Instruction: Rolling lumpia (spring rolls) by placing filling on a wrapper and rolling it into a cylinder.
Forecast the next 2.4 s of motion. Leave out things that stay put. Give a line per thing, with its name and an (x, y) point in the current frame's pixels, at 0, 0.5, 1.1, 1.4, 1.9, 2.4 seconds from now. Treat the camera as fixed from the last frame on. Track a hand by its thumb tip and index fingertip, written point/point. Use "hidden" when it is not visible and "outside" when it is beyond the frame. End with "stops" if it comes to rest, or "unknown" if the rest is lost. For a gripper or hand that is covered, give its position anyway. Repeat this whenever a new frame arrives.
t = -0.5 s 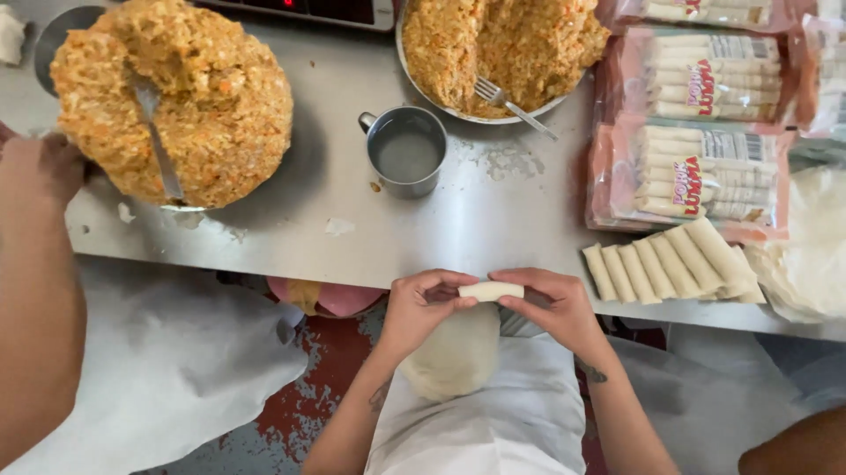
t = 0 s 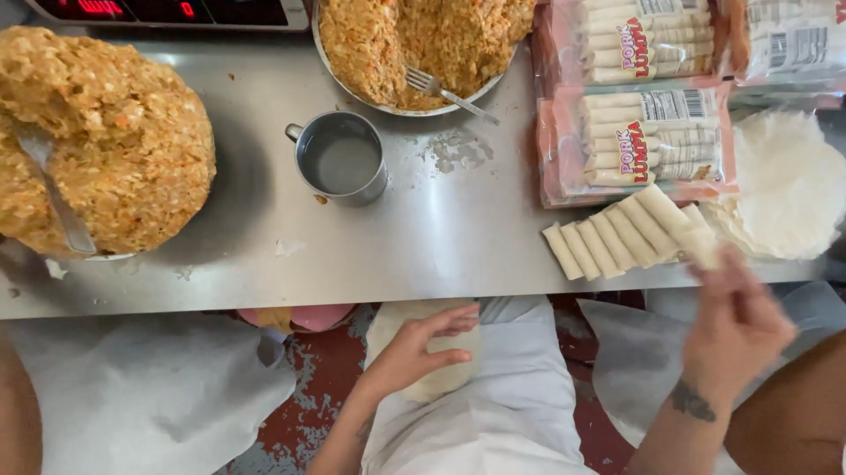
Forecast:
rolled lumpia: (701, 245) (711, 227) stops
thin round lumpia wrapper: (423, 351) (423, 351) (423, 351) (423, 344) (374, 359) (452, 269)
left hand: (471, 359)/(476, 306) (398, 324)/(391, 313) (440, 357)/(431, 337) (385, 323)/(383, 316) (373, 333)/(374, 324) (416, 233)/(408, 192)
right hand: (721, 262)/(724, 250) (701, 296)/(686, 291) (454, 332)/(469, 302) (455, 325)/(471, 297) (463, 367)/(464, 330) (507, 219)/(510, 185)

